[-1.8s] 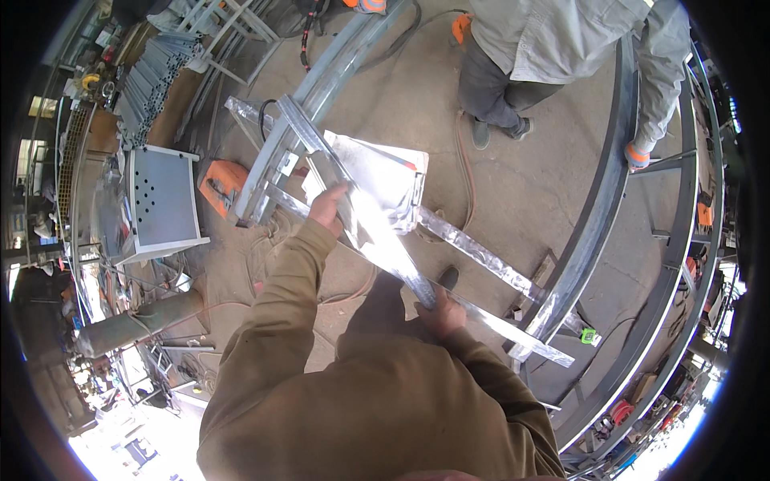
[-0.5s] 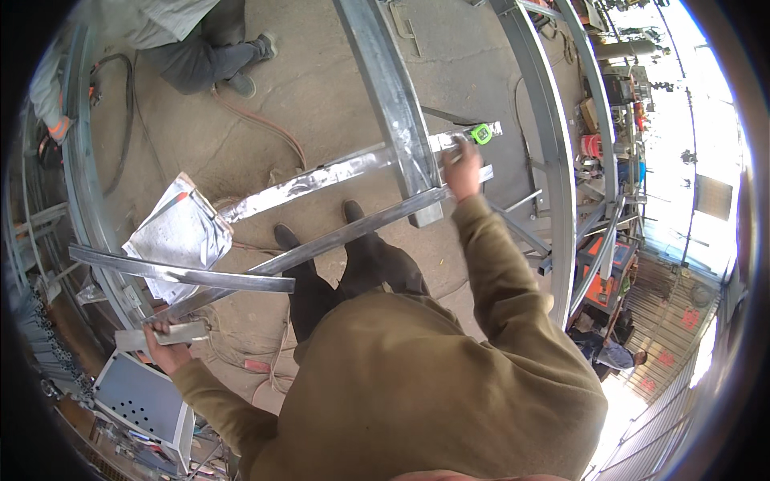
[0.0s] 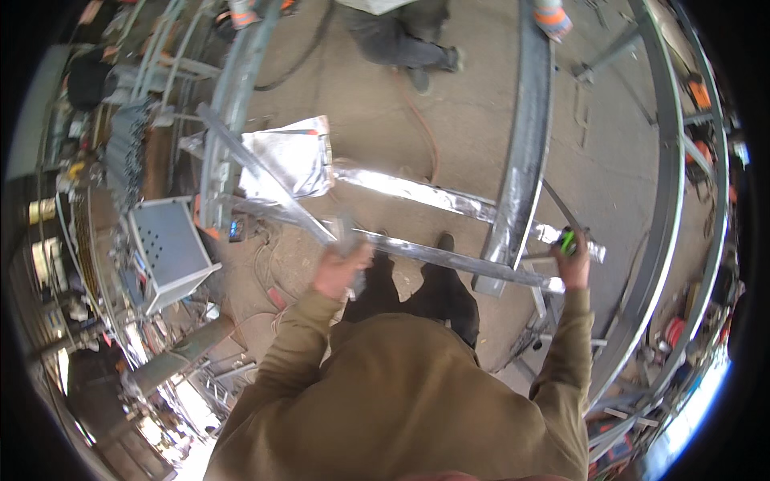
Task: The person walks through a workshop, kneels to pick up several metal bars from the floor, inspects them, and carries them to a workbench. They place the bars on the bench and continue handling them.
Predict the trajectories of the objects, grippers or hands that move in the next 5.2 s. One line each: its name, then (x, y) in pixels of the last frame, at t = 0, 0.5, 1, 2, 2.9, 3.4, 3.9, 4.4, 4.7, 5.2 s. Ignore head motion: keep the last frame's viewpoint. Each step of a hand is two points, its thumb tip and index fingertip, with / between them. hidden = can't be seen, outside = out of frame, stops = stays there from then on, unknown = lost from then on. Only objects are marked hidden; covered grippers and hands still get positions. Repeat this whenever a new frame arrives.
green tape measure: (567, 242) (382, 265) (345, 267) (310, 244) (293, 217) (356, 283) (363, 279) (362, 277) (364, 277) (324, 275)
short metal bar: (349, 253) (362, 237) (197, 173) (253, 217) (254, 224) (252, 229) (272, 242) (271, 246) (269, 244) (246, 231)
short metal bar: (351, 253) (365, 238) (199, 172) (255, 217) (255, 223) (253, 230) (273, 243) (272, 247) (270, 245) (250, 231)
left hand: (368, 251)/(369, 249) (374, 255)/(371, 242) (204, 162)/(207, 165) (258, 226)/(258, 228) (258, 230)/(261, 234) (260, 240)/(260, 240) (279, 256)/(278, 257) (280, 260)/(279, 260) (279, 258)/(279, 257) (237, 211)/(259, 214)
right hand: (555, 247)/(566, 232) (381, 283)/(388, 247) (342, 258)/(348, 267) (308, 226)/(315, 239) (293, 202)/(300, 210) (353, 271)/(357, 280) (360, 268)/(368, 274) (359, 267)/(364, 274) (363, 267)/(370, 275) (315, 258)/(323, 255)

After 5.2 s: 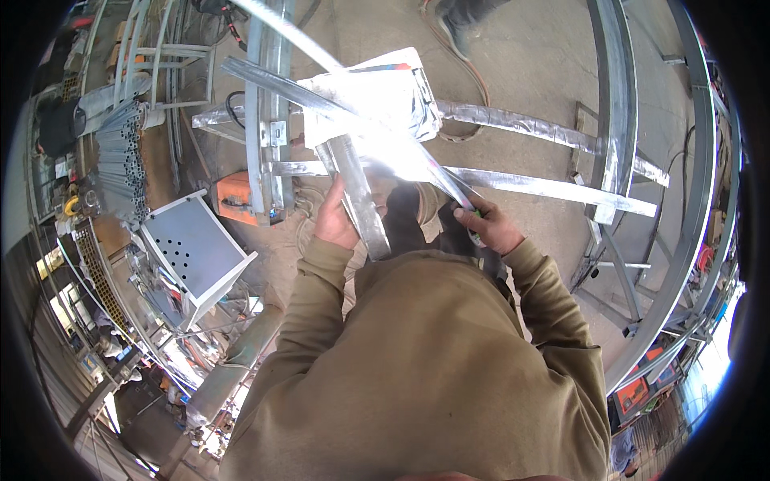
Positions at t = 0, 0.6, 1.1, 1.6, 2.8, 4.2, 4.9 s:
green tape measure: (476, 231) (467, 264) (430, 253) (430, 254) (613, 178) (613, 193) (613, 193)
short metal bar: (354, 198) (327, 171) (339, 182) (324, 176) (368, 211) (253, 145) (258, 120)
short metal bar: (360, 196) (332, 165) (344, 176) (327, 170) (373, 205) (328, 129) (307, 116)
left hand: (336, 174)/(367, 172) (299, 158)/(323, 137) (313, 164)/(335, 141) (295, 160)/(318, 137) (337, 194)/(363, 177) (259, 145)/(264, 146) (265, 128)/(248, 120)
right hand: (457, 213)/(456, 209) (453, 231)/(451, 250) (418, 225)/(420, 245) (417, 229)/(422, 247) (605, 173)/(616, 164) (336, 168)/(344, 166) (317, 152)/(325, 145)

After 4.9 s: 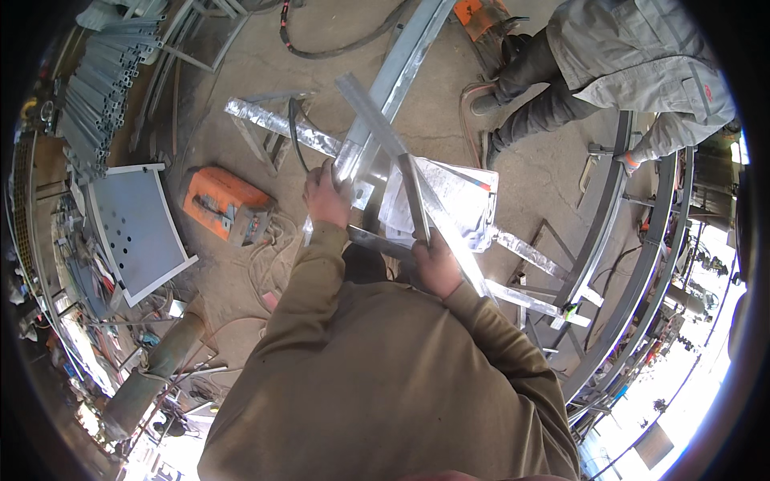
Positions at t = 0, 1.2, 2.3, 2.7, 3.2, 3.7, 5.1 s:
long metal bar: (415, 180) (412, 176) (418, 238) (431, 266) (443, 272) (474, 297) (488, 304)
short metal bar: (343, 166) (314, 200) (315, 200) (315, 229) (338, 232) (382, 203) (420, 228)
short metal bar: (415, 202) (407, 163) hidden hidden hidden hidden hidden
left hand: (348, 179)/(330, 158) (308, 194)/(323, 183) (304, 191)/(322, 194) (307, 221)/(324, 217) (337, 240)/(344, 233) (385, 219)/(374, 204) (428, 220)/(428, 218)
right hand: (418, 245)/(421, 239) (425, 200)/(435, 180) (454, 275)/(452, 255) (457, 291)/(453, 275) (468, 299)/(461, 283) (476, 310)/(479, 292) (503, 321)/(503, 301)

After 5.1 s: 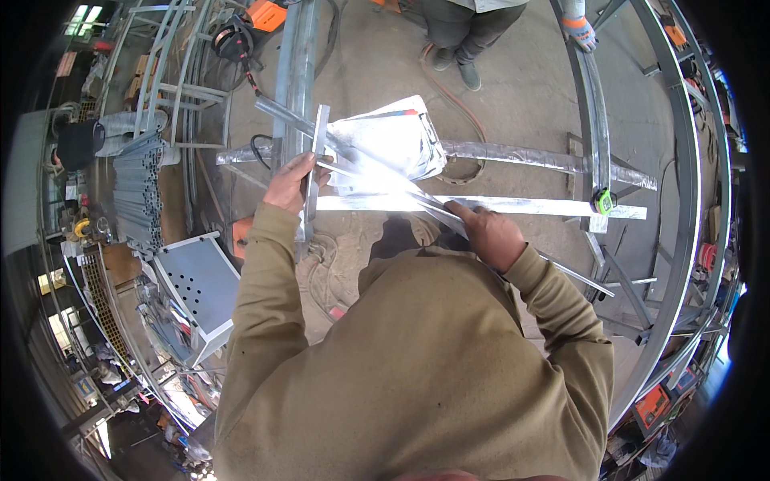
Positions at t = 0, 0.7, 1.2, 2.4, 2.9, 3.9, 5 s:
long metal bar: (457, 219) (441, 212) (445, 210) (380, 170) (384, 171) (404, 188) (404, 188)
short metal bar: (315, 166) (298, 160) (302, 156) (284, 167) (284, 162) (324, 123) (343, 111)
short metal bar: hidden hidden hidden hidden hidden (328, 123) (347, 109)
left hand: (311, 155)/(324, 156) (296, 149)/(309, 154) (299, 147)/(312, 151) (289, 174)/(277, 169) (289, 174)/(273, 163) (323, 131)/(328, 117) (329, 93)/(317, 75)
right hand: (469, 228)/(453, 203) (450, 215)/(433, 195) (453, 213)/(437, 192) (390, 189)/(389, 158) (392, 191)/(393, 163) (342, 167)/(352, 146) (370, 154)/(377, 136)

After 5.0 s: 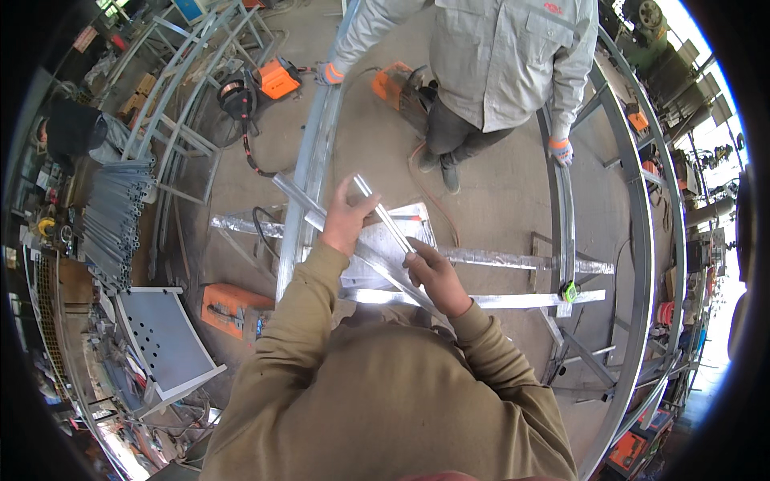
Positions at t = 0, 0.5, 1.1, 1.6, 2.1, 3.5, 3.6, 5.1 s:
green tape measure: (568, 291) (568, 291) (568, 291) (568, 291) (568, 291) (509, 239) (510, 238) hidden
short metal bar: (383, 216) (391, 212) (441, 200) (450, 203) (511, 231) (520, 191) (517, 191) (579, 120)
short metal bar: (386, 215) (394, 209) (442, 196) (450, 200) (513, 229) (520, 191) (517, 191) (579, 120)
left hand: (375, 197)/(360, 176) (374, 182)/(356, 175) (390, 171)/(397, 173) (394, 182)/(401, 185) (419, 211)/(433, 213) (451, 198)/(452, 200) (454, 194)/(456, 195) (391, 352)/(394, 354)
right hand: (406, 259)/(406, 242) (425, 239)/(426, 222) (479, 207)/(471, 207) (489, 212)/(481, 215) (489, 241)/(479, 244) (498, 256)/(502, 236) (498, 254)/(503, 233) (511, 235)/(507, 224)

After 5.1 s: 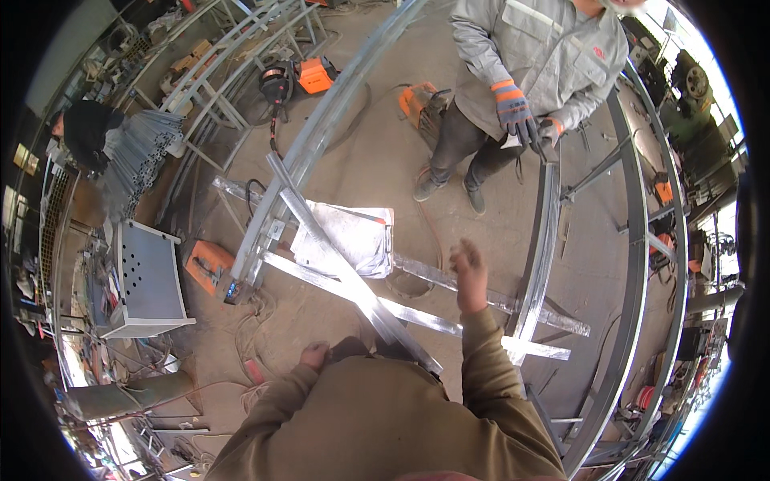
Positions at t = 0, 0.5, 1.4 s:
left hand: (326, 343)/(329, 346) (333, 383)/(337, 386) (362, 420)/(357, 421)
right hand: (456, 253)/(460, 243) (383, 356)/(385, 345) (401, 410)/(399, 395)

